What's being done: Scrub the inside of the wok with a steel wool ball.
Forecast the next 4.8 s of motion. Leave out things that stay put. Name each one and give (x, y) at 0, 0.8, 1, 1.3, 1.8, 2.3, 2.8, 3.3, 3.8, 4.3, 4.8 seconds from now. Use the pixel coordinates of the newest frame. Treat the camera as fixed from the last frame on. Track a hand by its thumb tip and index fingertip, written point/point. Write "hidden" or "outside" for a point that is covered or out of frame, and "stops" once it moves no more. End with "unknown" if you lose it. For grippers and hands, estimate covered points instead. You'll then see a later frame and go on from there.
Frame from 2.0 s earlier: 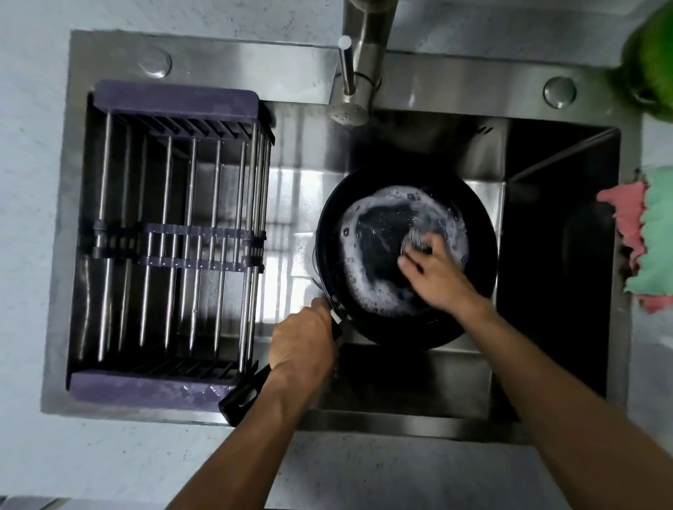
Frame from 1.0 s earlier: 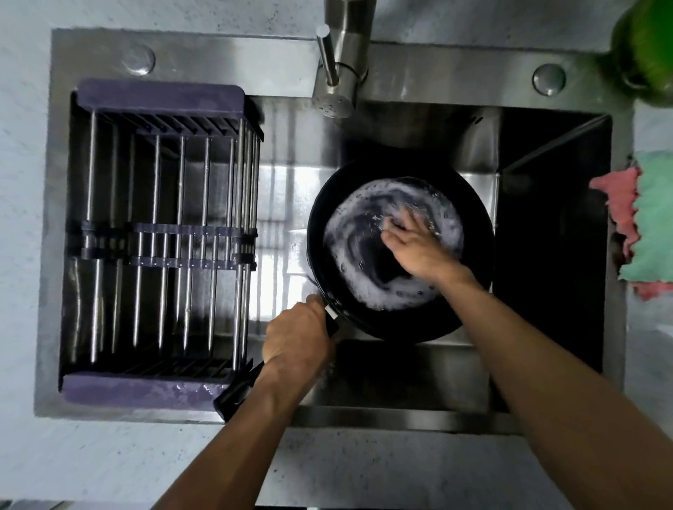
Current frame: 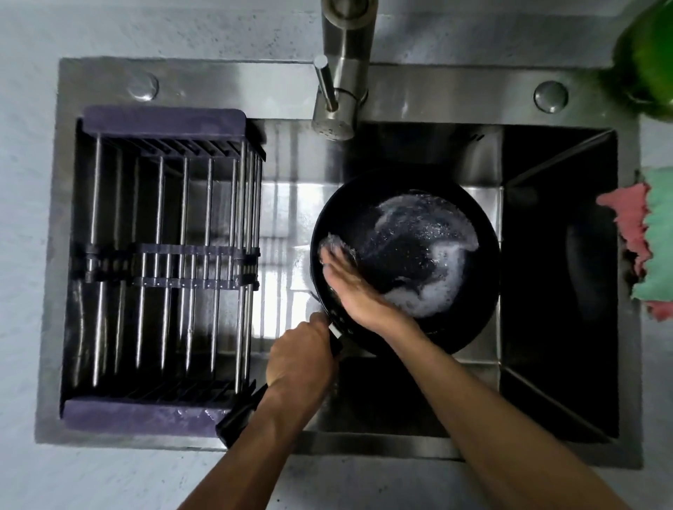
steel wool ball: (338, 250) (414, 311) (389, 324) (361, 302) (381, 235) (418, 263) (380, 268) (387, 207) (454, 216) (375, 294) (393, 235)
right hand: (329, 257)/(330, 235) (413, 321)/(414, 310) (388, 333)/(387, 320) (348, 320)/(342, 302) (376, 258)/(378, 238) (401, 281)/(398, 264) (353, 280)/(350, 254) (365, 231)/(373, 201) (423, 254)/(433, 229) (370, 312)/(364, 298) (381, 258)/(387, 235)

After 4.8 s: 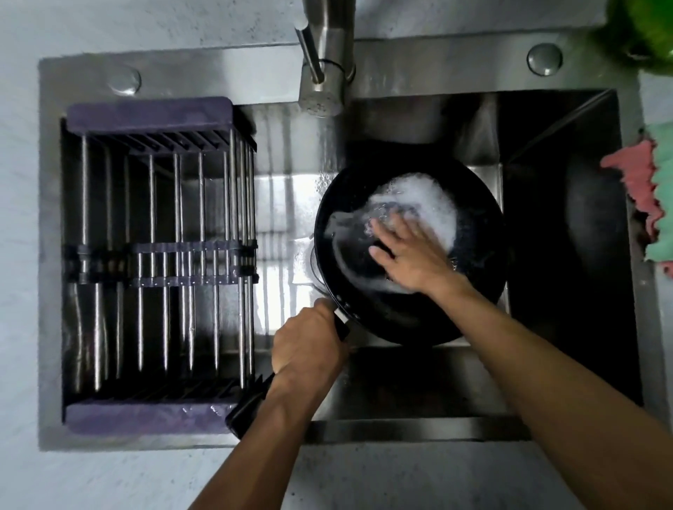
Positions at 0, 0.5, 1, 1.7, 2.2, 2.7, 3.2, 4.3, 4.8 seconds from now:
steel wool ball: (391, 221) (406, 235) (392, 242) (444, 281) (364, 268) (358, 216) (434, 186) (393, 178) (419, 178)
right hand: (381, 244)/(385, 222) (372, 247)/(386, 222) (383, 261)/(387, 239) (408, 300)/(410, 282) (373, 281)/(369, 252) (349, 244)/(353, 211) (387, 220)/(400, 187) (374, 214)/(384, 181) (406, 226)/(413, 197)

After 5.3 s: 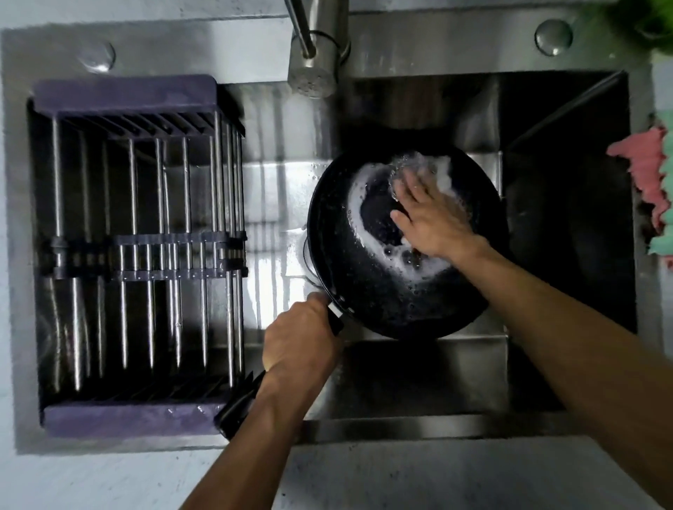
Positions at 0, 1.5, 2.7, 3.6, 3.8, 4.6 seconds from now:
steel wool ball: (412, 175) (344, 206) (428, 267) (436, 258) (338, 238) (417, 260)
right hand: (390, 214)/(396, 185) (348, 225)/(347, 199) (394, 282)/(391, 262) (407, 274)/(408, 255) (331, 267)/(324, 238) (388, 289)/(395, 273)

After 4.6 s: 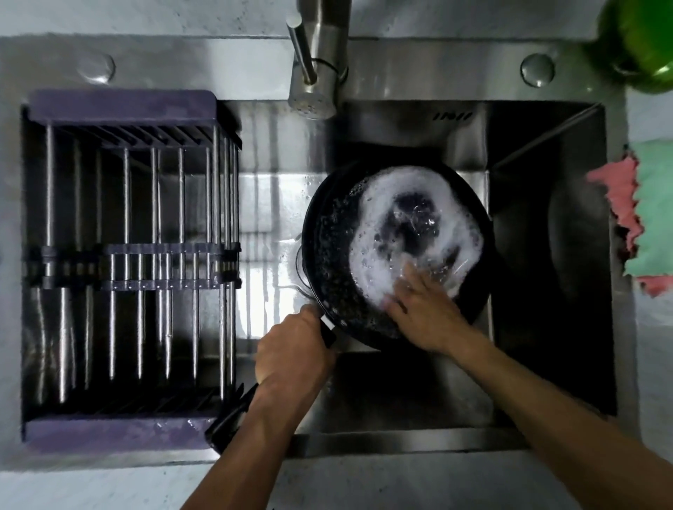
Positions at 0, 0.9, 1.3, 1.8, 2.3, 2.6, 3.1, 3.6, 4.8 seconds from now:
black wok: (397, 253) (397, 254) (398, 256) (399, 256) (401, 256) (398, 256) (398, 256) (400, 255) (413, 274)
steel wool ball: (408, 273) (373, 280) (369, 223) (362, 179) (329, 234) (384, 179) (414, 313) (398, 305) (480, 253)
left hand: (341, 331)/(314, 318) (335, 335)/(319, 318) (340, 333)/(317, 317) (342, 329)/(318, 314) (342, 332)/(317, 319) (340, 335)/(318, 323) (326, 340)/(316, 316) (330, 338)/(319, 320) outside
right hand: (380, 301)/(386, 285) (363, 308)/(357, 290) (343, 234)/(345, 218) (336, 189)/(351, 176) (314, 250)/(310, 235) (370, 213)/(374, 177) (399, 319)/(398, 317) (381, 312)/(374, 303) (481, 271)/(468, 237)

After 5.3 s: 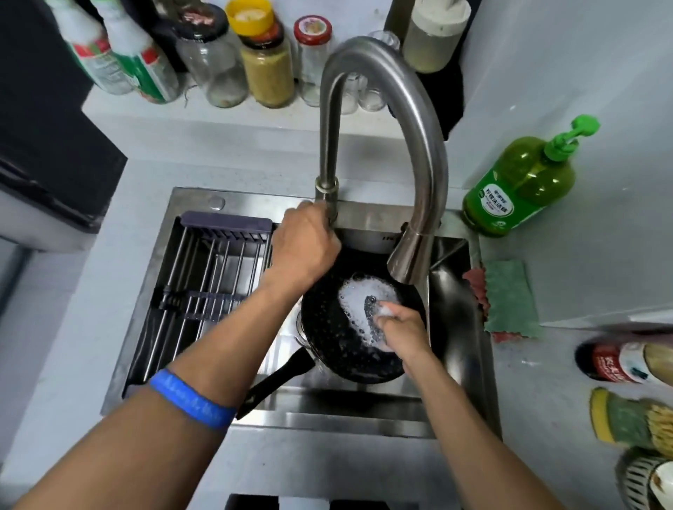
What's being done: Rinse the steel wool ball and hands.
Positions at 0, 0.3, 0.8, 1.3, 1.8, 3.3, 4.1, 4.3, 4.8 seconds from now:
steel wool ball: (376, 312) (387, 315) (375, 295) (375, 296) (400, 306) hidden (398, 309) (395, 314) (502, 361)
left hand: (326, 229)/(332, 206) (312, 230)/(310, 225) (359, 299)/(366, 293) (375, 278)/(388, 276) (392, 290)/(406, 290) (391, 270)/(409, 279) (392, 288)/(399, 283) (383, 285)/(390, 286) (390, 305)/(400, 300)
right hand: (378, 319)/(373, 302) (389, 320)/(387, 302) (379, 290)/(375, 292) (372, 275)/(362, 275) (415, 278)/(398, 275) (387, 285)/(376, 273) (395, 280)/(381, 280) (387, 291)/(386, 282) (505, 353)/(512, 345)

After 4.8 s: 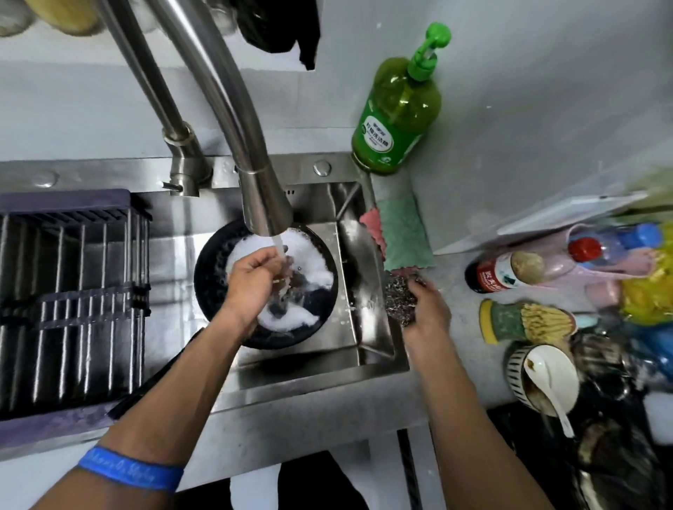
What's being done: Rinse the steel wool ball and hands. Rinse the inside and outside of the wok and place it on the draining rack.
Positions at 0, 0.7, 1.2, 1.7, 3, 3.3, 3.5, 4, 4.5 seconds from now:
steel wool ball: (401, 295) (427, 295) stops
steel pull-out faucet spray head: (265, 202) (265, 202) (265, 202) (265, 202) (212, 269) (200, 235) (218, 218) (281, 194) (316, 218)
left hand: (281, 262)/(290, 255) (276, 235)/(299, 234) (273, 224)/(271, 232) (278, 224)/(281, 230) (165, 390)/(165, 375) (162, 389)/(166, 366) stops
right hand: (402, 287)/(409, 278) (296, 223)/(281, 215) (258, 225)/(251, 229) (278, 216)/(279, 218) (194, 267)/(214, 281) (189, 233)/(198, 241) (203, 215)/(222, 224) (272, 196)/(288, 205) (301, 215)/(322, 223)

